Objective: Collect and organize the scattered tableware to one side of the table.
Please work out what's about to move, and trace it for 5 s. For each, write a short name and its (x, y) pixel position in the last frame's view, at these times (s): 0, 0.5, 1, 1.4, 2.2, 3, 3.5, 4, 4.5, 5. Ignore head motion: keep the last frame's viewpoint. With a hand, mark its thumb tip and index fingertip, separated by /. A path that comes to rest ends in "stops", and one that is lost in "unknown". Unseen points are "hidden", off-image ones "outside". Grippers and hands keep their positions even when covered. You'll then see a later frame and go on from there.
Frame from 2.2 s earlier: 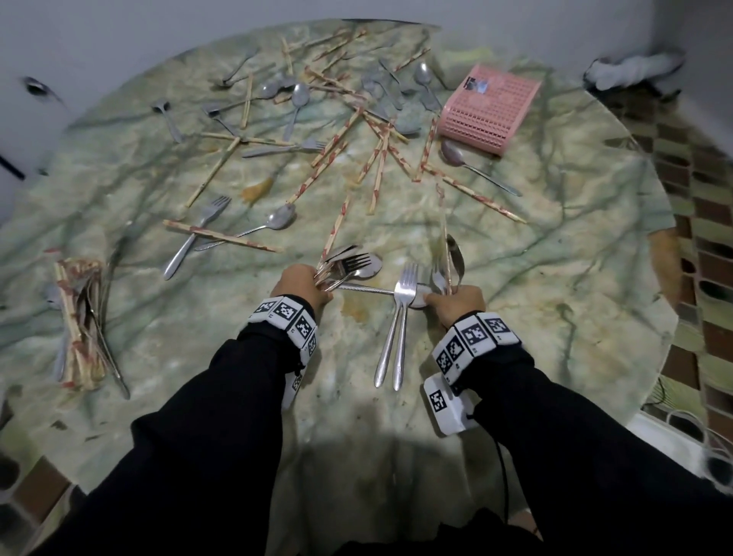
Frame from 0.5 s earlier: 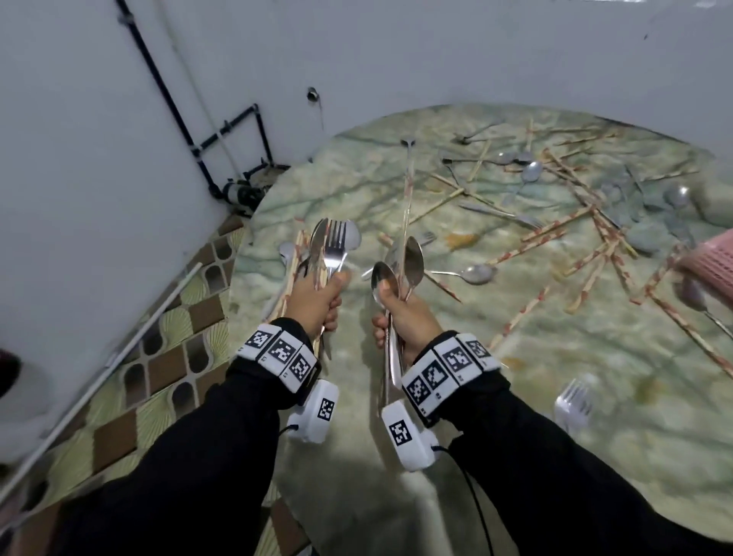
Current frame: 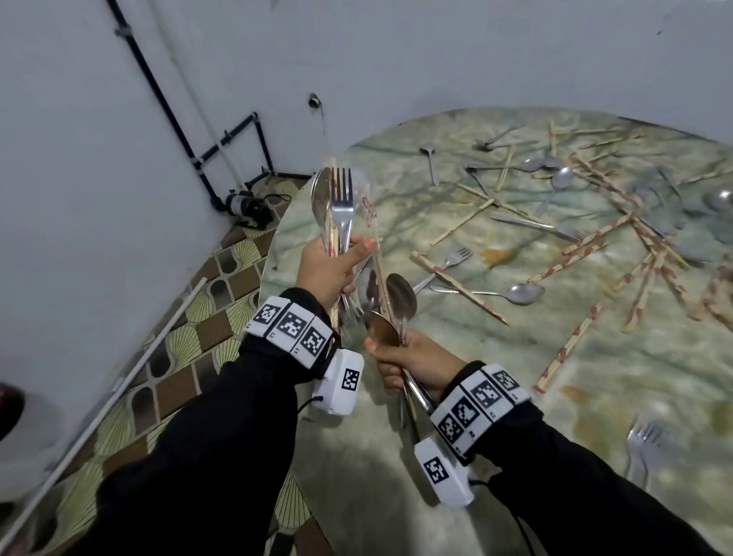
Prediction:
bunch of forks, spoons and chopsticks: (338, 224) (366, 224) (306, 244) (310, 263) (326, 287) hidden hidden hidden hidden hidden
bunch of spoons and chopsticks: (392, 321) (404, 307) (404, 292) (369, 283) (371, 295) (366, 298) hidden hidden hidden hidden
wrapped chopsticks: hidden hidden hidden hidden (368, 292) (363, 275) (396, 252) (370, 252) (359, 297) (348, 279)
left hand: (371, 242)/(358, 244) (393, 260)/(379, 252) (317, 258)/(318, 261) (316, 276)/(321, 283) (332, 312)/(309, 273) (341, 307)/(321, 271) (359, 339)/(370, 288) (363, 310)/(352, 279) (340, 337)/(324, 291) (340, 331)/(302, 304)
right hand: (363, 345)/(379, 351) (373, 335)/(381, 332) (379, 306)/(387, 307) (358, 298)/(355, 296) (358, 293)/(375, 291) (360, 296)/(369, 299) (384, 255)/(389, 264) (356, 279)/(357, 284) (338, 342)/(352, 334) (354, 310)/(370, 310)

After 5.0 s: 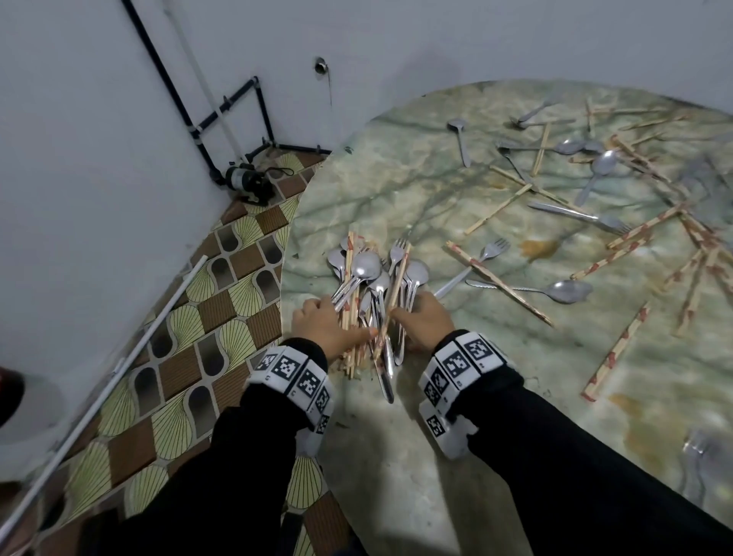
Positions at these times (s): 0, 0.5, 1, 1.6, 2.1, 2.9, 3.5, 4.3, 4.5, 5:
pile of cutlery and chopsticks: (369, 300) (363, 277) (362, 277) (352, 274) stops
metal fork: (471, 269) (471, 269) (471, 269) (471, 269) (489, 263) (537, 259) (580, 227) (604, 265) (599, 246) (726, 310)
wrapped chopsticks: (499, 283) (499, 283) (499, 283) (499, 283) (499, 283) (545, 295) (593, 304) (580, 293) (579, 271) (690, 339)
metal spoon: (538, 290) (538, 290) (538, 290) (538, 290) (538, 290) (614, 291) outside (618, 323) (619, 321) outside
wrapped chopsticks: (616, 350) (616, 350) (616, 350) (616, 350) (616, 350) (616, 350) (616, 350) (613, 355) (626, 349) outside
left hand: (373, 330)/(328, 297) (369, 314)/(333, 273) (377, 329)/(344, 249) (470, 355)/(477, 345) (467, 289)/(457, 272) (506, 272)/(506, 276) (587, 272)/(575, 266) (586, 305)/(597, 304) (588, 273)/(596, 287) (689, 351)/(711, 361)
right hand: (388, 307)/(403, 306) (362, 301)/(362, 284) (375, 314)/(370, 282) (485, 378)/(475, 364) (572, 300)/(576, 307) (649, 286)/(648, 280) outside (609, 344)/(620, 357) (626, 321)/(634, 346) outside

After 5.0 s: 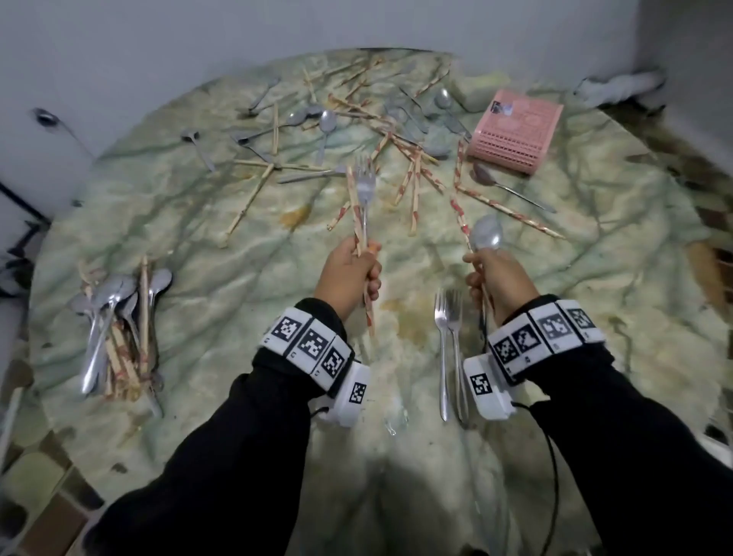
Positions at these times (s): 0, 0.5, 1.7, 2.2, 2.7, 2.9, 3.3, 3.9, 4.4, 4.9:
metal fork: (364, 212) (445, 327) hidden (477, 215) (477, 188) (490, 182) (486, 182) (476, 163) (386, 199) (263, 256)
wrapped chopsticks: (360, 243) (428, 324) (449, 319) (471, 228) (470, 191) (480, 183) (477, 183) (468, 168) (382, 207) (251, 261)
metal spoon: (487, 246) (482, 332) (506, 326) (577, 208) (535, 168) (525, 169) (519, 175) (561, 145) (466, 192) (317, 260)
wrapped chopsticks: (467, 235) (463, 317) (492, 313) (569, 214) (525, 177) (514, 177) (511, 181) (550, 140) (456, 196) (302, 265)
metal fork: (442, 353) (442, 353) hidden (496, 224) hidden hidden hidden hidden hidden hidden
metal fork: (457, 355) (457, 355) (527, 386) (580, 229) hidden hidden hidden hidden (477, 204) (325, 271)
metal spoon: (506, 188) (506, 188) (506, 188) (506, 188) (506, 188) (502, 181) (509, 172) (524, 153) (437, 190) (296, 253)
wrapped chopsticks: (511, 213) (511, 213) (511, 213) (511, 213) (511, 213) (529, 213) (524, 221) (501, 212) (412, 256) hidden
left hand: (371, 250)/(378, 252) (447, 363)/(439, 356) (451, 354)/(455, 356) (475, 253)/(487, 242) (503, 194)/(488, 206) (516, 193)/(505, 206) (506, 196)/(498, 207) (484, 181)/(477, 185) (396, 220)/(394, 208) (266, 275)/(267, 268)
right hand: (472, 258)/(464, 260) (454, 353)/(463, 349) (489, 343)/(491, 344) (551, 231)/(550, 218) (527, 195)/(524, 188) (522, 198)/(522, 193) (517, 202)/(521, 198) (531, 175)/(541, 171) (449, 222)/(452, 223) (319, 296)/(309, 290)

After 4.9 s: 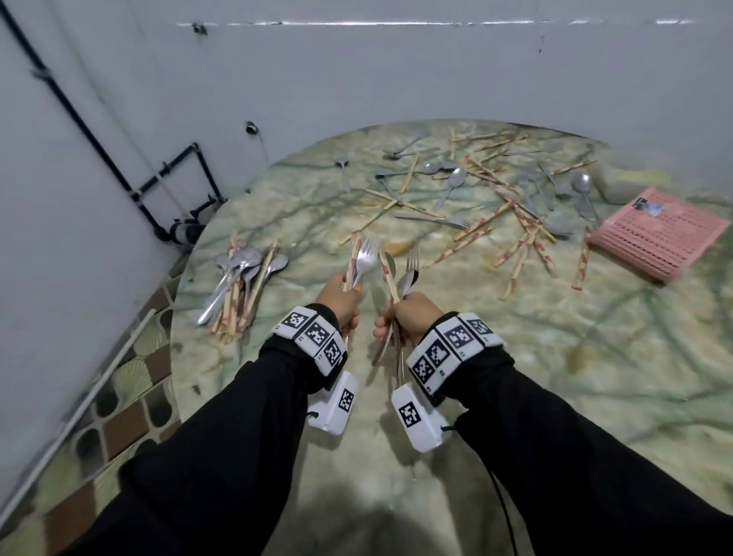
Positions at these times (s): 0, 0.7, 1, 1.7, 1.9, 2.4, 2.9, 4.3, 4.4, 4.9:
metal fork: (362, 269) (269, 271) hidden hidden hidden hidden hidden hidden hidden hidden
wrapped chopsticks: (352, 269) (268, 260) (261, 264) hidden hidden hidden hidden hidden hidden hidden
metal spoon: (405, 287) (289, 269) (281, 273) (282, 287) hidden hidden hidden hidden hidden hidden
wrapped chopsticks: (391, 287) (287, 273) hidden hidden hidden hidden hidden hidden hidden hidden
metal fork: (408, 298) (302, 262) (292, 263) hidden hidden hidden hidden hidden hidden hidden
metal spoon: (389, 275) (291, 260) (306, 268) (300, 276) hidden hidden hidden hidden hidden hidden
pale wrapped chopsticks: (369, 221) (369, 221) (369, 221) (369, 221) (369, 221) (369, 221) (381, 212) (410, 191) (428, 192) (476, 231)
wrapped chopsticks: (483, 222) (483, 222) (483, 222) (483, 222) (483, 222) (483, 222) (490, 217) (548, 190) (548, 191) (527, 227)
wrapped chopsticks: (460, 245) (460, 245) (460, 245) (460, 245) (460, 245) (460, 245) (460, 245) (460, 245) (460, 245) (480, 241)
left hand: (359, 285)/(362, 280) (270, 280)/(278, 265) (263, 282)/(264, 271) (279, 283)/(280, 273) (308, 268)/(312, 260) (365, 230)/(366, 230) (364, 225)/(364, 212) (400, 217)/(405, 219) (416, 218)/(421, 222) (466, 249)/(459, 247)
right hand: (395, 320)/(388, 310) (285, 298)/(278, 302) (270, 282)/(297, 281) (306, 292)/(304, 280) (347, 278)/(343, 280) (454, 246)/(451, 252) (455, 246)/(458, 238) (545, 216)/(550, 218) (559, 214)/(557, 222) (522, 246)/(532, 246)

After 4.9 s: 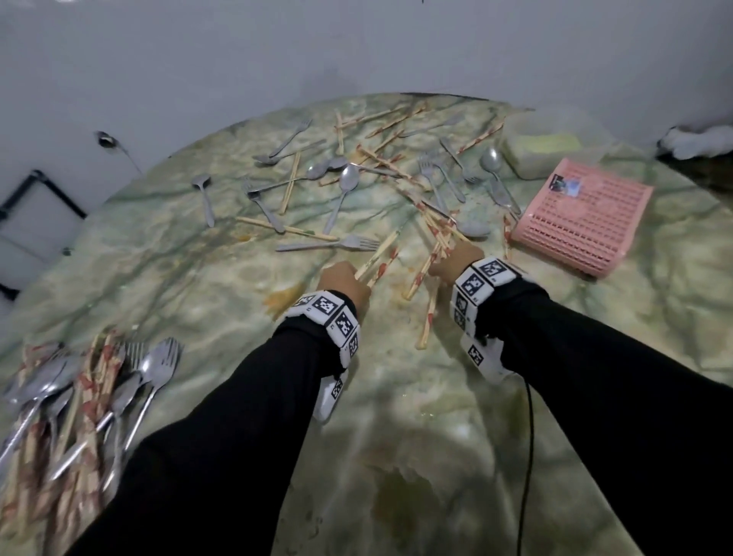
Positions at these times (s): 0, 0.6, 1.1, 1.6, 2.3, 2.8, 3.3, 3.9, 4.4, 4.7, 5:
pale wrapped chopsticks: (373, 259) (374, 264) (406, 232) (428, 240) (406, 234) (391, 202) (414, 209) (434, 229) (401, 211) (378, 217) (362, 218)
wrapped chopsticks: (436, 233) (454, 239) (461, 211) (443, 232) (491, 212) (515, 224) (516, 210) (479, 236) (503, 211) (503, 200) (484, 197)
wrapped chopsticks: (381, 269) (382, 253) (430, 231) (449, 243) (429, 223) (412, 206) hidden hidden hidden (401, 220) (381, 228)
wrapped chopsticks: (429, 312) (472, 291) hidden hidden hidden hidden hidden hidden hidden hidden hidden
wrapped chopsticks: (507, 235) (507, 235) (507, 235) (507, 235) (507, 235) (507, 235) (507, 235) (500, 279) hidden hidden hidden
left hand: (364, 286)/(357, 282) (370, 284)/(356, 290) (425, 261)/(413, 263) (430, 266)/(421, 270) (404, 244)/(390, 248) (393, 226)/(380, 240) (432, 235)/(422, 245) (427, 248)/(423, 252) (402, 226)/(393, 241) (392, 227)/(378, 249) (368, 242)/(363, 259)
right hand: (432, 267)/(445, 261) (459, 271)/(456, 272) (471, 238)/(468, 244) (462, 259)/(462, 256) (488, 244)/(504, 259) (531, 270)/(525, 262) (511, 247)/(515, 251) (500, 257)/(503, 254) (503, 238)/(504, 247) (485, 228)/(485, 238) (460, 233)/(470, 236)

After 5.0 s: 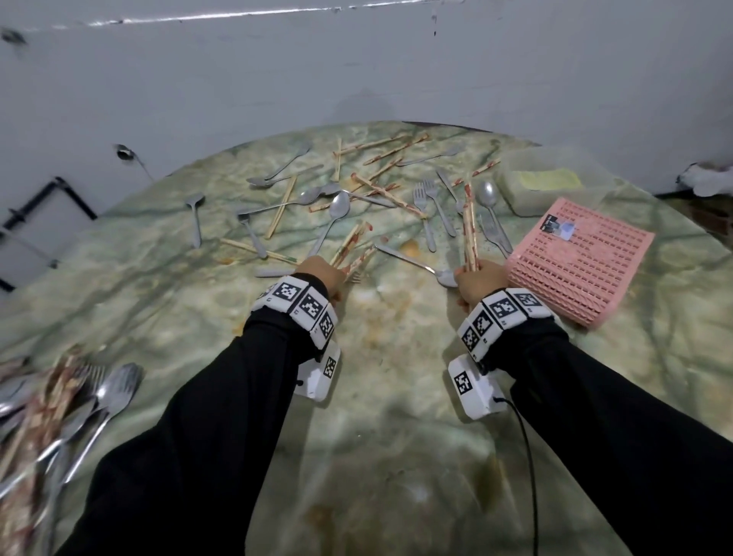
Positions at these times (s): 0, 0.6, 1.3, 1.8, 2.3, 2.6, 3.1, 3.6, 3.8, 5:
pale wrapped chopsticks: (347, 248) (336, 232) (343, 259) (352, 243) (316, 233) (249, 286) (99, 418) (55, 424) (60, 411) (73, 423)
wrapped chopsticks: (471, 235) (473, 235) (474, 243) (501, 226) (490, 229) (397, 311) (207, 421) (139, 429) (142, 418) (114, 429)
metal fork: (281, 273) (281, 273) (325, 277) (346, 255) (314, 244) (212, 329) (11, 494) hidden hidden hidden
metal spoon: (421, 266) (421, 266) (427, 265) (429, 263) (411, 283) (355, 390) (212, 467) (151, 470) (147, 458) (141, 476)
left hand: (344, 275)/(338, 293) (339, 265)/(333, 267) (328, 289)/(321, 279) (339, 267)/(331, 268) (324, 260)/(321, 274) (269, 313)/(263, 339) (114, 480)/(121, 454) (58, 503)/(61, 429) (63, 487)/(62, 425) (71, 470)/(81, 445)
right hand: (443, 271)/(452, 275) (444, 271)/(470, 274) (444, 269)/(463, 285) (469, 249)/(471, 245) (461, 245)/(454, 268) (375, 312)/(363, 334) (177, 456)/(179, 461) (109, 473)/(123, 458) (98, 460)/(127, 438) (97, 473)/(101, 472)

